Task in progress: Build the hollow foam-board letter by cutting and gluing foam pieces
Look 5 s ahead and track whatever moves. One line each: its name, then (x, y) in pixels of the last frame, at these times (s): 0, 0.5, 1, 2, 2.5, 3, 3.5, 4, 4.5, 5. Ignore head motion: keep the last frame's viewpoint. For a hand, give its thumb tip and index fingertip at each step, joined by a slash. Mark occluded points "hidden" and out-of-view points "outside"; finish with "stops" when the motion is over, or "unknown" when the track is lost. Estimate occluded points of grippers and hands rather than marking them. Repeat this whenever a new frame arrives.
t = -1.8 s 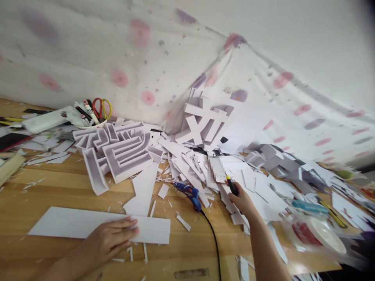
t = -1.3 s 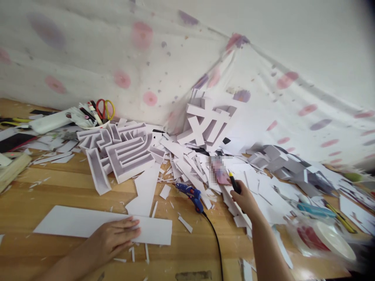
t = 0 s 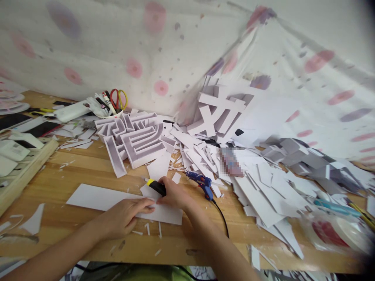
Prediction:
yellow and black utility knife: (158, 187) (156, 188) (158, 190) (161, 194) (165, 196) (172, 198) (176, 199) (158, 194) (157, 195) (165, 198)
left hand: (130, 217)/(156, 202) (151, 228)/(161, 209) (153, 224)/(160, 206) (150, 215)/(159, 206) (151, 213)/(159, 206) (150, 213)/(159, 207) stops

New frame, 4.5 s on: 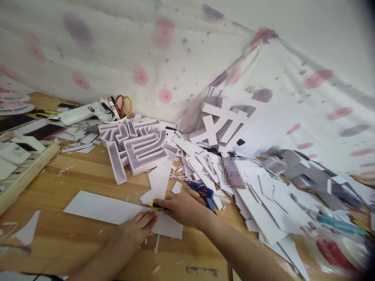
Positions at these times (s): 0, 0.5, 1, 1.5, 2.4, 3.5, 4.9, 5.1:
yellow and black utility knife: (158, 206) (166, 209) (177, 212) (180, 206) (189, 218) stops
long white foam strip: (123, 214) (123, 213) (124, 213) (122, 212) (71, 170) stops
irregular tapered white foam offcut: (158, 182) (158, 182) (158, 182) (158, 182) (157, 187) (178, 175) (194, 149) (209, 143)
small white foam rectangle: hidden hidden hidden hidden hidden (177, 214) (151, 199) (150, 199)
left hand: (147, 225)/(157, 218) (147, 223)/(158, 217) (147, 224)/(158, 218) (150, 230)/(157, 214) (103, 157)/(93, 143) (143, 184)/(147, 177) (156, 186)/(153, 187) (154, 183)/(151, 186)
right hand: (165, 211)/(154, 201) (174, 214)/(161, 203) (187, 217)/(173, 208) (194, 217)/(179, 199) (139, 224)/(156, 188) (173, 216)/(191, 193) (190, 163)/(195, 159) (199, 151)/(210, 145)

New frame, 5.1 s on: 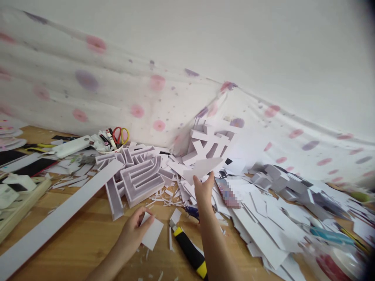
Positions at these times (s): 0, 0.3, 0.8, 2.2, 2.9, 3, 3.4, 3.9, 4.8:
irregular tapered white foam offcut: (202, 168) (197, 176) (197, 176) hidden hidden hidden hidden hidden hidden
small white foam rectangle: (152, 232) (145, 226) (146, 217) (175, 211) (169, 192) (164, 187) (149, 182) (149, 188) (166, 215)
hollow foam-board letter: (134, 177) (134, 177) (134, 177) (133, 172) (122, 194) (121, 197) (113, 214) stops
left hand: (155, 214)/(152, 217) (148, 210)/(145, 215) (140, 208)/(141, 207) (140, 192)/(146, 182) unknown
right hand: (194, 176)/(204, 169) (154, 214)/(154, 201) (153, 218)/(149, 210) (177, 204)/(168, 199) (171, 189)/(169, 185) (166, 184)/(164, 183) (156, 181)/(152, 179) (154, 182)/(148, 178) (183, 226)/(181, 214)

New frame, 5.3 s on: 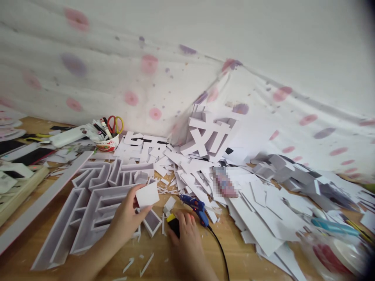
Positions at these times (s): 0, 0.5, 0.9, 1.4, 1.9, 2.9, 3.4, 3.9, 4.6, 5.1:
yellow and black utility knife: (174, 226) (169, 217) (169, 217) (169, 217) (169, 217) (169, 217) (169, 217) (169, 217) (184, 237) (179, 219)
small white foam rectangle: (147, 195) (145, 167) (144, 176) (142, 175) (142, 176) (144, 175) (147, 178) (147, 190) (138, 191) (162, 237)
left hand: (150, 204)/(144, 187) (140, 171)/(147, 160) (133, 162)/(136, 164) (134, 169)/(138, 168) (136, 178)/(142, 165) (141, 179)/(145, 166) (146, 185)/(148, 163) (145, 197)/(145, 180) (140, 197)/(132, 185) (161, 249)/(155, 228)
right hand: (175, 229)/(174, 215) (151, 172)/(153, 163) (151, 180)/(151, 177) (149, 181)/(148, 178) (149, 181)/(148, 178) (151, 179)/(150, 176) (155, 182)/(154, 177) (159, 212)/(163, 198) (163, 226)/(162, 207) (176, 218)/(172, 215)

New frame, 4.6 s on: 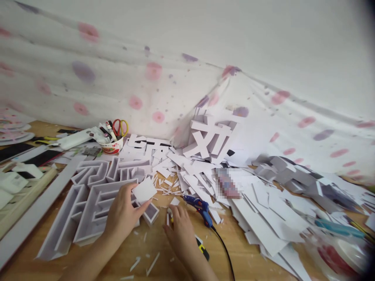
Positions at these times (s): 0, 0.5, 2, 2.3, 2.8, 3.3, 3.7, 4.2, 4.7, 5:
yellow and black utility knife: (189, 237) (183, 219) (180, 213) (177, 212) (176, 213) (177, 213) (180, 217) (186, 224) (187, 225) (188, 228)
small white foam rectangle: (144, 190) (167, 236) (171, 215) stops
left hand: (146, 197)/(138, 185) (167, 248)/(161, 227) (170, 227)/(173, 220) (170, 227)/(174, 218) (170, 227)/(175, 219) stops
right hand: (168, 226)/(166, 207) (181, 219)/(177, 216) (182, 218)/(181, 215) (180, 219)/(178, 207) (182, 220)/(177, 207) (188, 223)/(177, 206) (194, 228)/(180, 209) (192, 232)/(184, 214) (192, 234)/(185, 217) (193, 237)/(186, 220)

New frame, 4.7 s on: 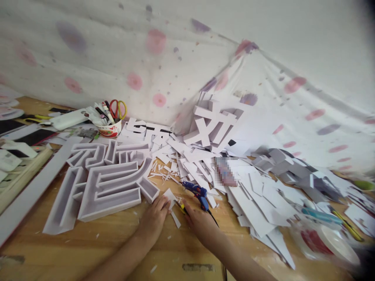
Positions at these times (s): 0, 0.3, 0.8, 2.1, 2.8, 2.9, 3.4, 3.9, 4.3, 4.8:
yellow and black utility knife: (184, 208) (185, 210) (190, 214) (175, 198) (182, 207) (183, 209) (191, 216) (186, 211) (193, 218) (203, 228)
left hand: (167, 208)/(173, 203) (167, 207)/(173, 203) (168, 208)/(173, 204) (169, 208)/(173, 203) (168, 207)/(174, 203) (168, 207)/(174, 204) (170, 209)/(174, 203) (170, 209)/(171, 195) (159, 205)/(157, 185) (163, 189)/(160, 189)
right hand: (189, 215)/(183, 201) (189, 218)/(183, 203) (191, 219)/(187, 203) (183, 206)/(175, 193) (193, 216)/(182, 199) (192, 217)/(184, 201) (194, 221)/(189, 206) (189, 206)/(185, 203) (174, 189)/(174, 200) (173, 183)/(170, 197)

